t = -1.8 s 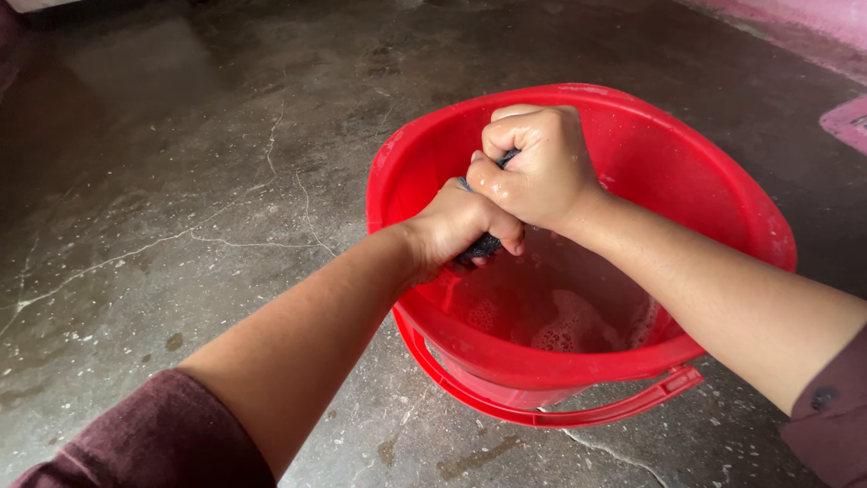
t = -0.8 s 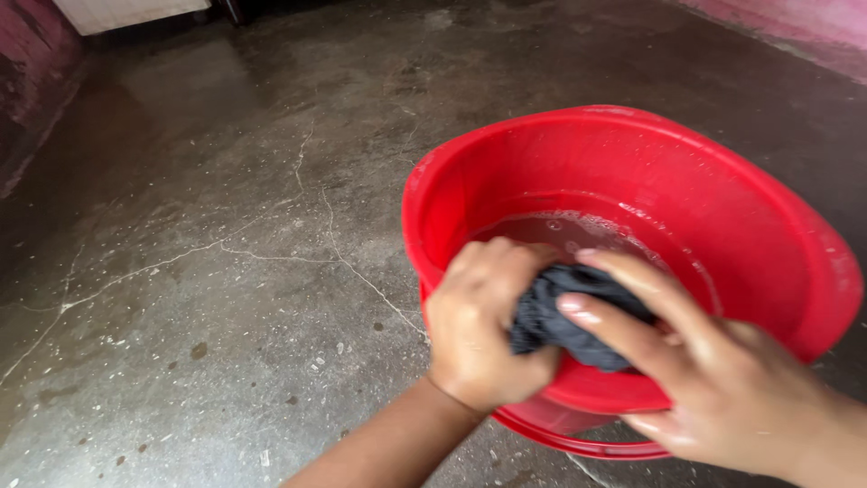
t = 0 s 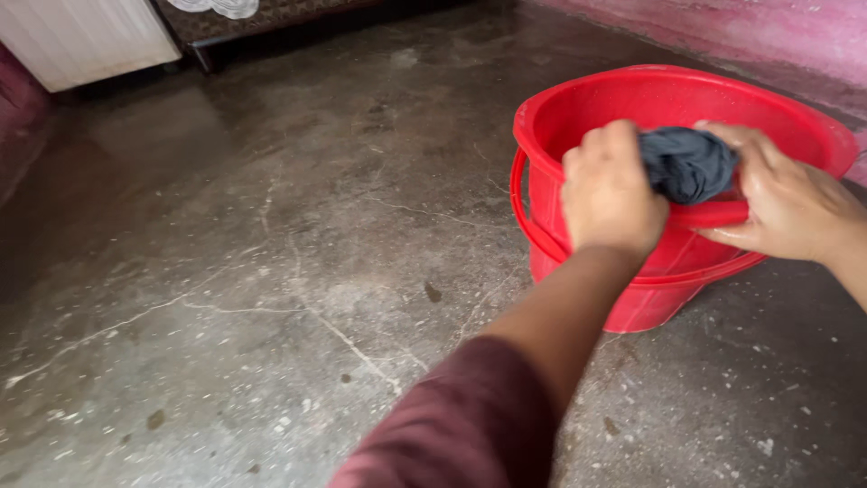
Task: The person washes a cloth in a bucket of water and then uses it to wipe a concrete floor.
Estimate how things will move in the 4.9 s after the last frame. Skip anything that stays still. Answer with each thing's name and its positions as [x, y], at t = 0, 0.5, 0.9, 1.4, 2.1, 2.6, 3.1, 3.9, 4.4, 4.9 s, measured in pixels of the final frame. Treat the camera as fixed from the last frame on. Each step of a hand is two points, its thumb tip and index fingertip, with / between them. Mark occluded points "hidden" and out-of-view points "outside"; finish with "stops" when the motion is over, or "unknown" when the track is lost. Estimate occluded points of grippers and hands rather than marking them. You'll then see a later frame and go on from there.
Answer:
dark grey cloth: [685, 165] [236, 431] [124, 415] [42, 205] outside outside outside [111, 373] [135, 347] [126, 346]
red plastic bucket: [664, 197] [617, 196] [617, 196] hidden hidden hidden hidden hidden hidden hidden
left hand: [642, 194]/[629, 139] [222, 453]/[196, 426] outside outside outside outside outside [9, 475]/[3, 464] [36, 423]/[11, 412] [51, 396]/[6, 400]
right hand: [703, 234]/[715, 124] outside/[201, 376] [122, 413]/[230, 356] outside/[62, 1] outside outside outside [94, 391]/[94, 369] [127, 363]/[108, 335] [115, 367]/[102, 331]

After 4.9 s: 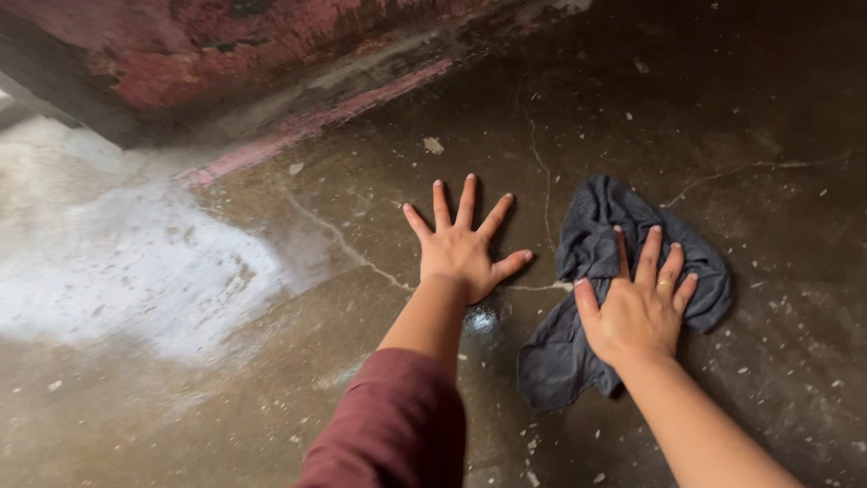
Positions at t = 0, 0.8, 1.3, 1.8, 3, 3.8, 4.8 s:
dark grey cloth: [616, 282] [620, 263] [799, 252] outside hidden outside outside
left hand: [530, 257]/[505, 196] [545, 224]/[527, 192] [728, 185]/[680, 154] [743, 162]/[711, 119] outside outside outside
right hand: [581, 284]/[625, 232] [600, 269]/[606, 215] unknown

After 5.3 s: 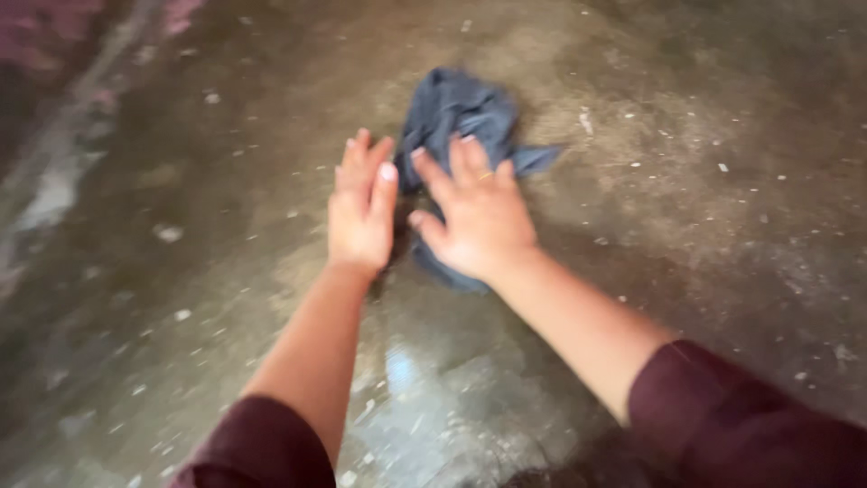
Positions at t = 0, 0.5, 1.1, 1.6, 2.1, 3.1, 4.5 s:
dark grey cloth: [458, 156] [585, 210] [319, 321] [270, 238] [335, 86] [183, 423] outside
left hand: [393, 172]/[389, 145] [210, 398]/[182, 340] [179, 369]/[121, 318] [92, 374]/[28, 355] [119, 357]/[62, 333] outside outside/[145, 477]
right hand: [418, 222]/[427, 155] [585, 248]/[581, 204] [331, 414]/[304, 356] [283, 252]/[262, 221] [289, 90]/[291, 52] [251, 465]/outside outside/[292, 486]

